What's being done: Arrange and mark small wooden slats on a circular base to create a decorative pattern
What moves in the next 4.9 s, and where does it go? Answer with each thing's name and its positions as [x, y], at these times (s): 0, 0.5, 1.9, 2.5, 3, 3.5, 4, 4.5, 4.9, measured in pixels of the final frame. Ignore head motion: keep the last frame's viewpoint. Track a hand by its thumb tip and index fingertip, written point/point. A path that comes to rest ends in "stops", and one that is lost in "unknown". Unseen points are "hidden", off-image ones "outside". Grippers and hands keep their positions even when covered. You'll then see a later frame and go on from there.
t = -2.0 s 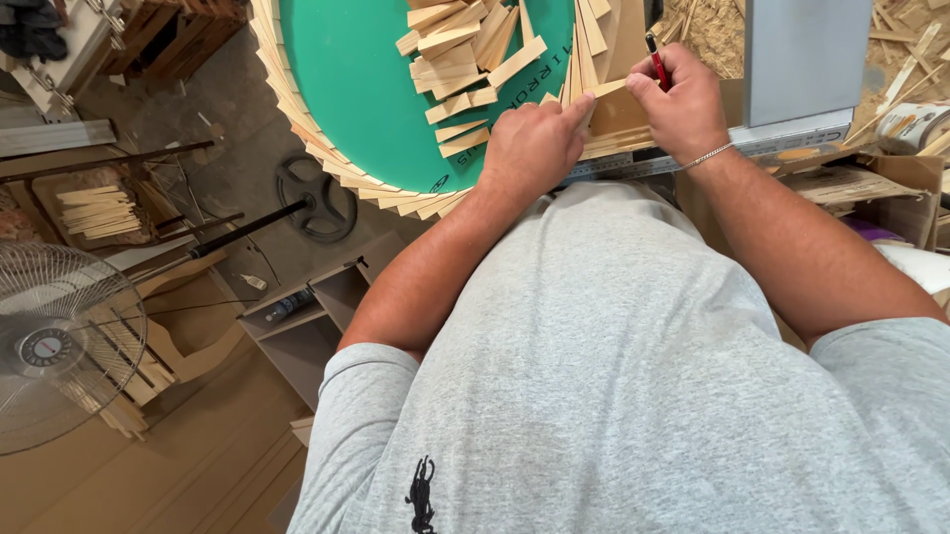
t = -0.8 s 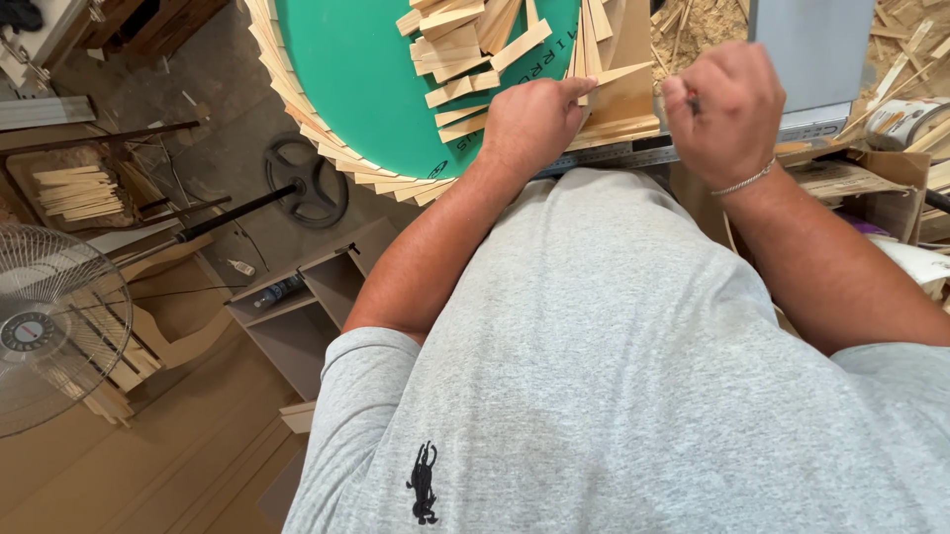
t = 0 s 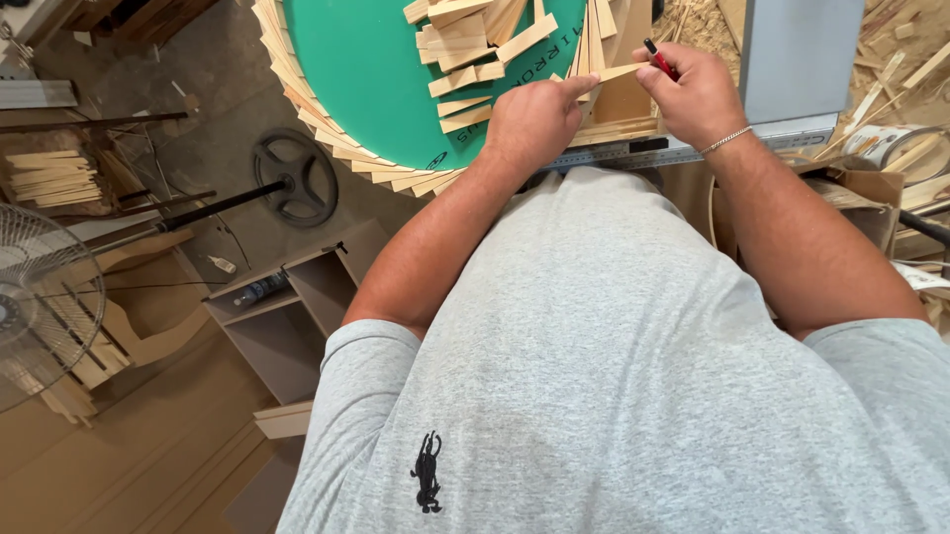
red pencil with black end: [661, 59] [668, 63] [595, 209] [578, 156] [572, 158] [631, 152] [617, 115] [632, 131] [597, 146]
small tapered wooden slat: [617, 73] [621, 73] [567, 183] [579, 123] stops
left hand: [568, 105]/[594, 81] [551, 112]/[567, 78] [529, 173]/[535, 168] [531, 171]/[572, 125] [530, 166]/[574, 119] [536, 165]/[577, 118] [535, 164]/[573, 119] stops
right hand: [643, 68]/[635, 61] [645, 73]/[639, 66] [580, 202]/[589, 196] [574, 146]/[585, 160] [574, 142]/[581, 162] [646, 140]/[624, 152] [617, 109]/[613, 103] [626, 120]/[616, 134] [571, 148]/[579, 159]

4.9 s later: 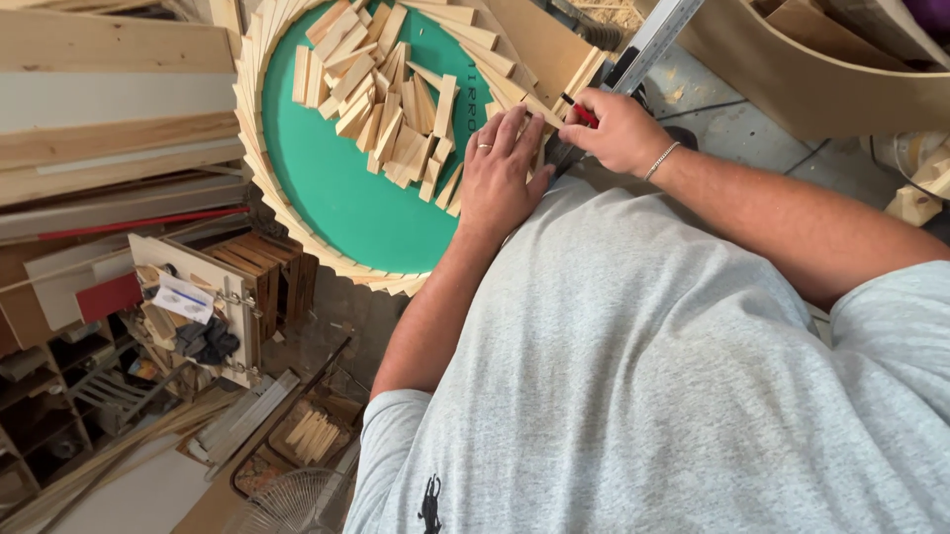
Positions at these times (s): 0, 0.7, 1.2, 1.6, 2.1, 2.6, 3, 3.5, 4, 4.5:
red pencil with black end: [580, 111] [581, 151] [575, 154] [580, 152] [581, 151] [583, 150] [583, 150] [576, 156] [569, 156] [623, 121]
small tapered wooden slat: [545, 113] [550, 145] [545, 148] [548, 146] [549, 146] [550, 146] [550, 145] [546, 150] [544, 157] [593, 113]
left hand: [549, 171]/[539, 120] [549, 181]/[541, 143] [547, 185]/[537, 141] [546, 188]/[538, 141] [545, 190]/[539, 140] [544, 191]/[539, 141] [544, 191]/[539, 141] [544, 189]/[537, 141] [547, 188]/[533, 143] [515, 196]/[500, 174]
right hand: [562, 133]/[576, 135] [563, 166]/[574, 158] [557, 168]/[566, 159] [560, 164]/[570, 157] [563, 162]/[574, 158] [562, 161]/[578, 157] [562, 161]/[575, 158] [556, 169]/[567, 161] [552, 174]/[559, 167] [593, 145]/[607, 126]

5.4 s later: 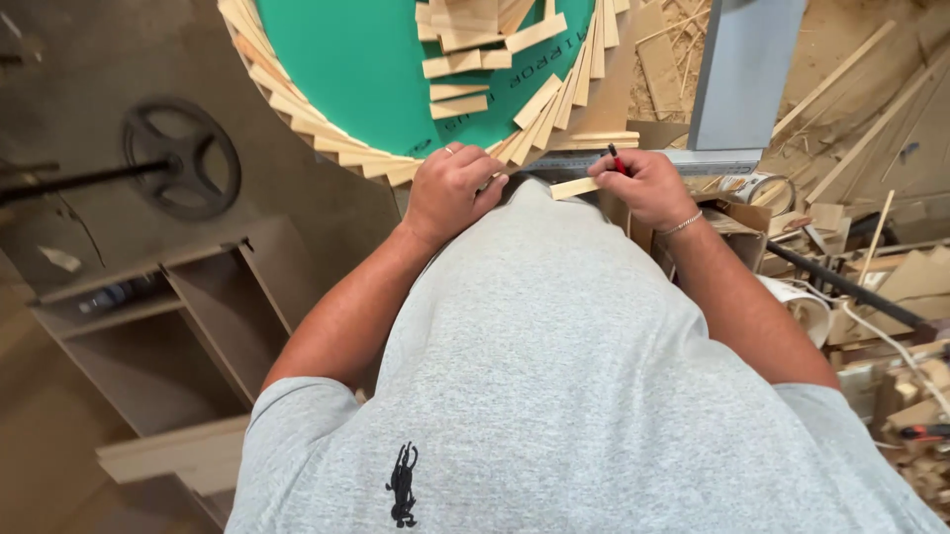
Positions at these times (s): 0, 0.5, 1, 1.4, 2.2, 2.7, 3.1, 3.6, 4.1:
red pencil with black end: [617, 160] [599, 191] [592, 141] [612, 117] [615, 105] stops
small tapered wooden slat: [574, 187] [575, 206] [575, 177] [576, 153] [570, 136] stops
left hand: [503, 177]/[500, 170] [525, 192]/[522, 184] [562, 191]/[560, 172] [562, 163]/[552, 173] [561, 146]/[544, 162] stops
right hand: [598, 175]/[590, 166] [598, 214]/[589, 216] [589, 171]/[584, 165] [590, 140]/[593, 135] [592, 119]/[596, 122] stops

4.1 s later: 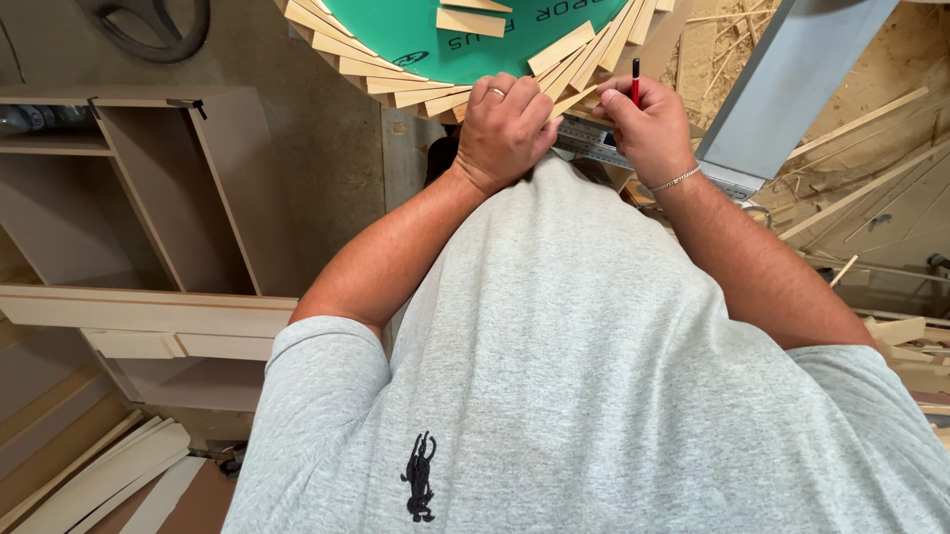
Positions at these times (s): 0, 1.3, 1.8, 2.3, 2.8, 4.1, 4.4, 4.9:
red pencil with black end: [635, 83] [634, 84] [634, 84] [644, 116] [643, 101] [605, 137] [610, 126] [626, 108]
small tapered wooden slat: [573, 99] [572, 99] [573, 100] [569, 102] [568, 102] [568, 149] [576, 145] [583, 108]
left hand: [559, 111]/[537, 114] [557, 110]/[535, 115] [557, 111]/[536, 114] [555, 114]/[534, 115] [555, 112]/[535, 113] [557, 140]/[538, 150] [566, 145]/[547, 147] [565, 117]/[552, 110]
right hand: [605, 92]/[598, 93] [606, 91]/[598, 95] [606, 91]/[598, 100] [634, 109]/[629, 110] [629, 94]/[624, 95] [587, 148]/[585, 149] [584, 146]/[585, 142] [603, 120]/[602, 132]

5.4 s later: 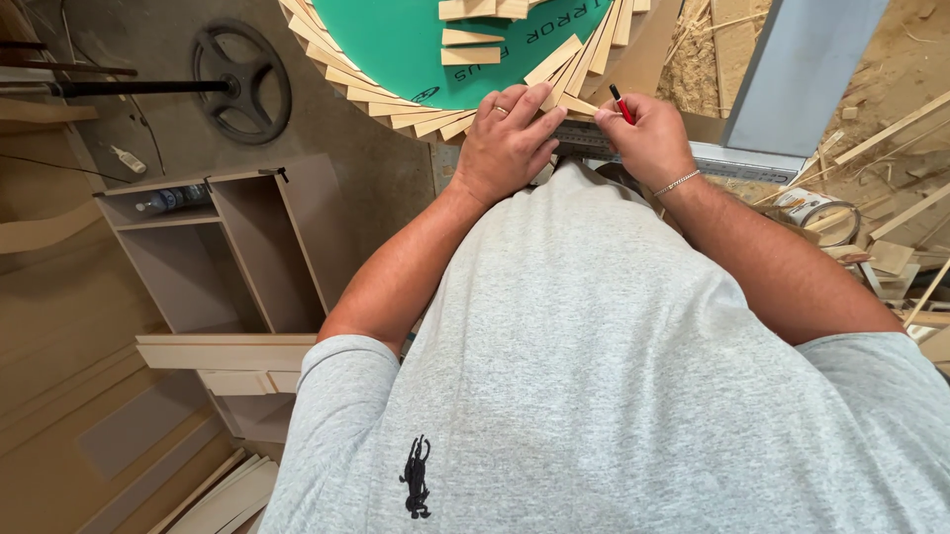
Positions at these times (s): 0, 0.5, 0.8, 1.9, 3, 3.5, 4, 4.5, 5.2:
red pencil with black end: [622, 105] [620, 107] [620, 107] [629, 105] [604, 180] [550, 169] [549, 147] [534, 143] [533, 154]
left hand: [553, 140]/[560, 112] [554, 141]/[559, 108] [554, 132]/[556, 102] [554, 97]/[558, 100] [549, 77]/[553, 87] [531, 126]/[551, 96] stops
right hand: [600, 113]/[603, 128] [598, 114]/[601, 115] [598, 114]/[600, 116] [605, 112]/[609, 109] [590, 174]/[584, 172] [543, 175]/[555, 133] [549, 152]/[560, 120] [533, 157]/[548, 118] [535, 163]/[544, 171]

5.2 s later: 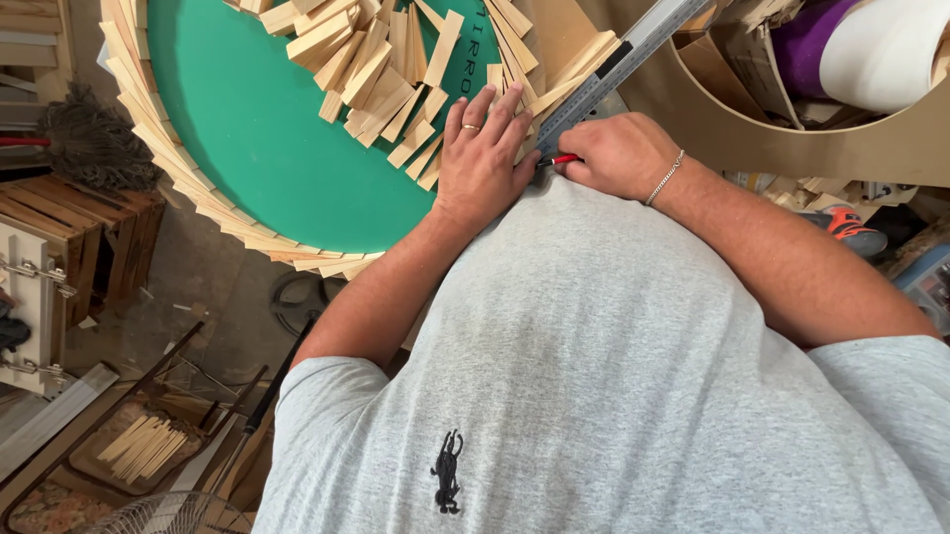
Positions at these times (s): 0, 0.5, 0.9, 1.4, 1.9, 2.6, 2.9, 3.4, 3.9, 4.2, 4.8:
red pencil with black end: [560, 160] [574, 114] [563, 114] [567, 109] [588, 80] [589, 83] [587, 83] [587, 84] [595, 69] [629, 25] outside
small tapered wooden slat: [554, 96] [554, 96] [554, 96] [554, 96] [551, 96] [551, 98] [550, 99] [550, 98] [547, 104] [573, 65] outside
left hand: [534, 151]/[527, 120] [533, 155]/[526, 113] [533, 156]/[526, 114] [531, 153]/[524, 118] [532, 150]/[524, 119] [532, 153]/[525, 120] [531, 153]/[524, 121] [531, 151]/[523, 120] [532, 151]/[525, 119] [536, 145]/[526, 119] [561, 69]/[529, 8]
right hand: [569, 165]/[582, 161] [568, 125]/[563, 78] [561, 124]/[544, 72] [561, 118]/[553, 69] [570, 95]/[577, 72] [571, 98]/[575, 69] [571, 98]/[573, 70] [569, 98]/[572, 70] [570, 93]/[571, 92] [600, 47]/[601, 47] outside

